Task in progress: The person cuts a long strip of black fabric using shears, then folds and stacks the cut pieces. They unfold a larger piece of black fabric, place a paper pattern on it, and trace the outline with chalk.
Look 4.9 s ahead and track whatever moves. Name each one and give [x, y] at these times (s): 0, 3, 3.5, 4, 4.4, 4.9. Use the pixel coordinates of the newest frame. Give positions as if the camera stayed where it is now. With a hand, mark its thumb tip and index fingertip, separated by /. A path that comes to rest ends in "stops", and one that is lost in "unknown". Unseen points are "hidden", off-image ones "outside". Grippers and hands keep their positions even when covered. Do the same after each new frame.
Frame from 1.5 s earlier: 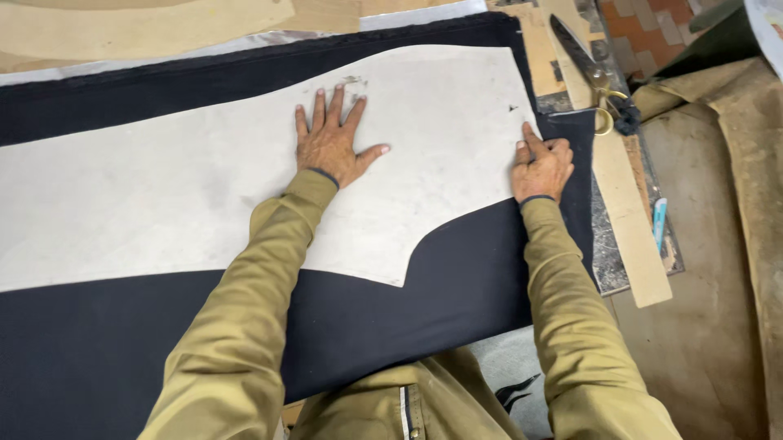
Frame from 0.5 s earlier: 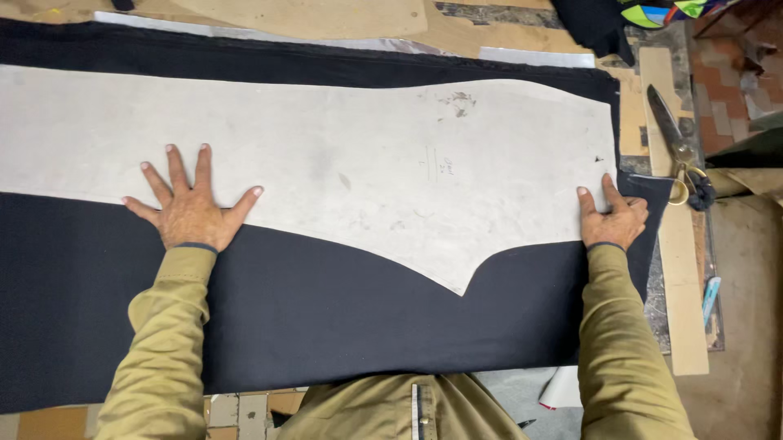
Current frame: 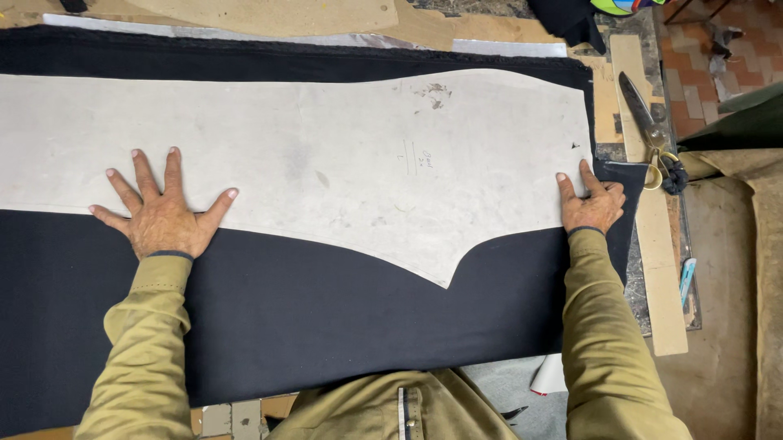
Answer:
white paper trouser pattern: [323, 175] [334, 164] [334, 161] [327, 170] [313, 176] [304, 176]
left hand: [240, 191]/[173, 146] [230, 193]/[164, 150] [230, 192]/[162, 149] [230, 192]/[161, 148] [244, 190]/[173, 142] [461, 177]/[473, 152]

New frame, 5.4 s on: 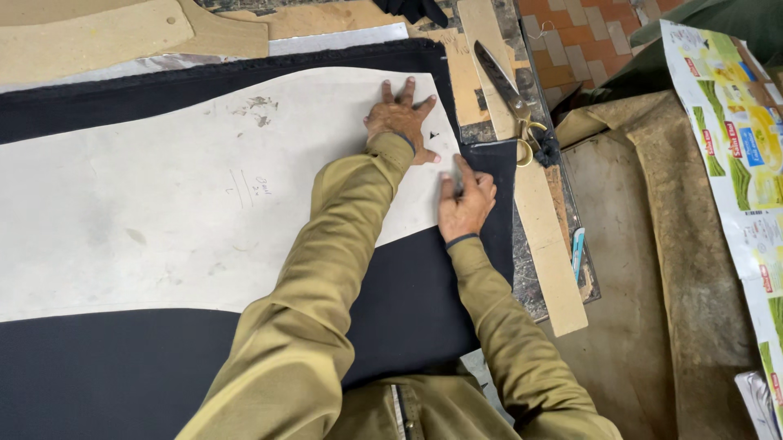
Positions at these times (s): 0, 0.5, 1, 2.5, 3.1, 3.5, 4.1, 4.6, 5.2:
small white tailor's chalk: hidden [508, 164] [465, 89] [470, 170] [508, 199] [504, 144] hidden hidden hidden
left hand: [438, 162]/[435, 91] [446, 179]/[432, 96] [445, 179]/[429, 92] [448, 178]/[430, 91] [451, 178]/[432, 90] [450, 177]/[436, 95] [451, 176]/[438, 98] [436, 170]/[436, 94] [453, 176]/[439, 103]
right hand: [447, 178]/[456, 156] [496, 164]/[496, 153] [463, 98]/[458, 81] [470, 171]/[472, 165] [508, 202]/[507, 191] [506, 149]/[497, 136] [482, 167]/[493, 161] [435, 182]/[447, 179] [490, 160]/[497, 149]

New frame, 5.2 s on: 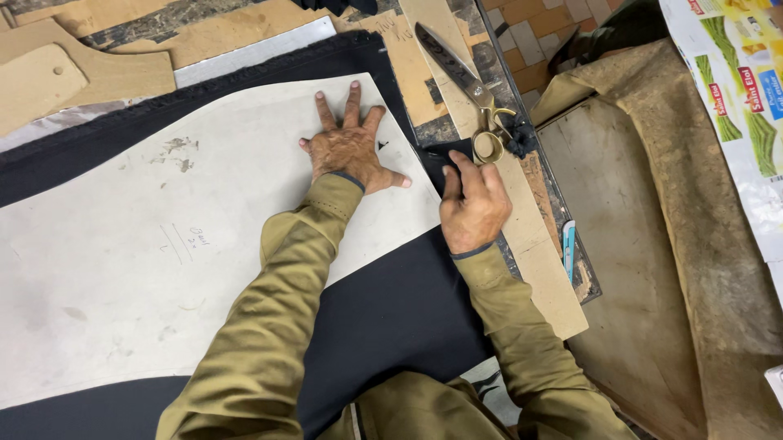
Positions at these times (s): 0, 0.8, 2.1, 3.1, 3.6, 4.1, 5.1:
small white tailor's chalk: hidden hidden [362, 79] [361, 67] [326, 70] [256, 80] [40, 186]
left hand: [408, 190]/[381, 106] [408, 192]/[376, 109] [369, 186]/[330, 106] [370, 185]/[331, 106] [367, 186]/[328, 106] [360, 182]/[318, 116] [352, 151]/[331, 110]
right hand: [441, 171]/[446, 157] [423, 176]/[409, 155] [366, 90]/[349, 74] [358, 73]/[356, 63] [325, 75]/[321, 66] [259, 86]/[254, 76] [49, 189]/[37, 183]

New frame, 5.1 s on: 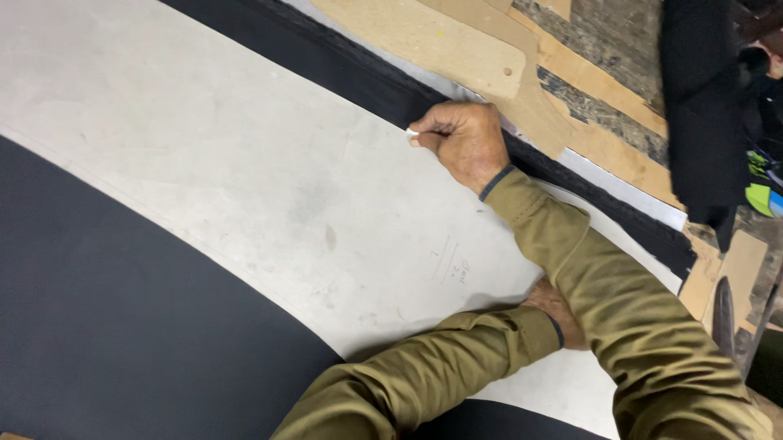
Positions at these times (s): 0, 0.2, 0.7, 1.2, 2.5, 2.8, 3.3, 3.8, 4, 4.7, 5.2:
small white tailor's chalk: [411, 133] [350, 101] [365, 96] [361, 101] [176, 10] outside outside outside outside outside outside
left hand: [631, 339]/[626, 283] [624, 332]/[626, 277] [612, 318]/[620, 274] [487, 402]/[506, 365] [179, 216]/[184, 116] [166, 212]/[176, 114] [152, 207]/[169, 144] [153, 205]/[172, 117] [149, 203]/[171, 131] [164, 205]/[156, 103] [173, 206]/[171, 109]
right hand: [412, 139]/[414, 131] [351, 107]/[352, 98] [365, 97]/[363, 83] [361, 105]/[363, 96] [178, 14]/outside outside outside outside outside outside outside

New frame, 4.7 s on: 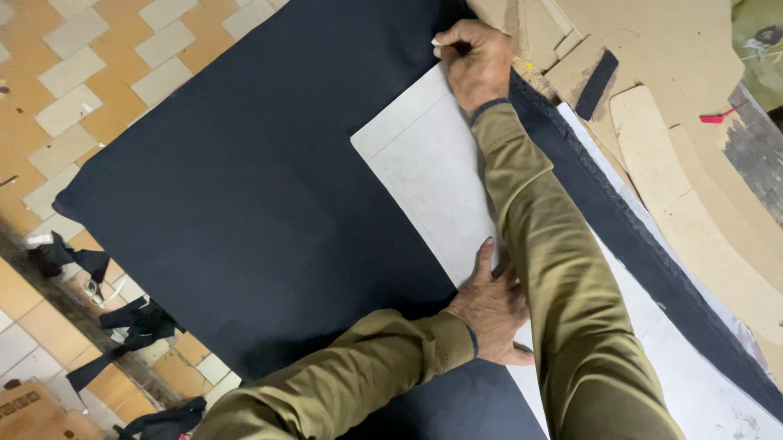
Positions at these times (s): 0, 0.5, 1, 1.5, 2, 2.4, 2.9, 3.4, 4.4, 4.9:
white paper trouser pattern: [526, 379] [526, 379] [526, 379] [526, 379] [526, 379] [526, 379] [526, 379] [548, 355] [534, 339] [553, 350]
small white tailor's chalk: [436, 43] [358, 131] [353, 137] [420, 72] [415, 80] [503, 27] hidden hidden hidden hidden
left hand: [533, 362]/[544, 278] [532, 361]/[547, 282] [532, 361]/[552, 280] [532, 360]/[550, 286] [532, 359]/[550, 288] [534, 359]/[554, 286] [541, 380]/[569, 310] [541, 384]/[567, 314] [525, 352]/[557, 293] [542, 362]/[602, 324]
right hand: [430, 27]/[428, 21] [355, 128]/[355, 125] [353, 129]/[353, 133] [417, 65]/[415, 62] [423, 72]/[416, 75] [513, 35]/[498, 20] outside outside outside outside

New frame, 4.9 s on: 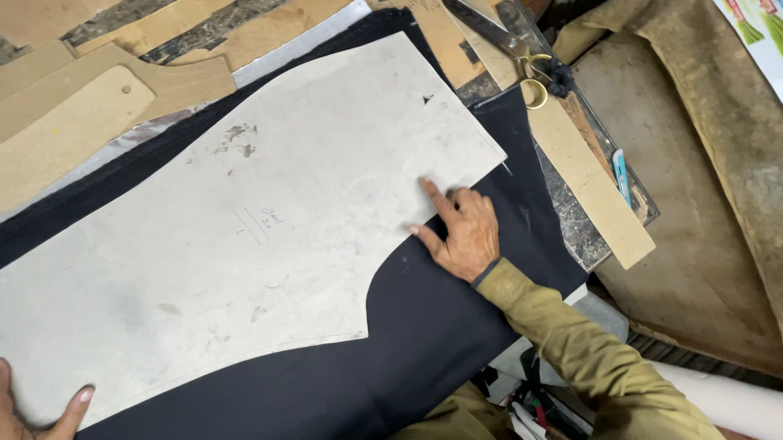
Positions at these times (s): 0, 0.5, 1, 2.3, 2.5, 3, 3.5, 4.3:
white paper trouser pattern: [177, 296] [170, 294] [170, 302] [185, 320] [183, 321] [181, 280] [184, 281] [183, 308]
left hand: [90, 379]/[2, 346] [96, 379]/outside [310, 96]/[270, 66] [281, 95]/[278, 73] [281, 89]/[272, 66] [294, 85]/[285, 62] [323, 103]/[299, 79] [324, 102]/[307, 75]
right hand: [409, 226]/[427, 176] [415, 195]/[451, 168] [408, 190]/[446, 160] [416, 186]/[439, 170] [414, 185]/[437, 170] [413, 86]/[426, 62] [404, 70]/[405, 64] [398, 71]/[385, 38]

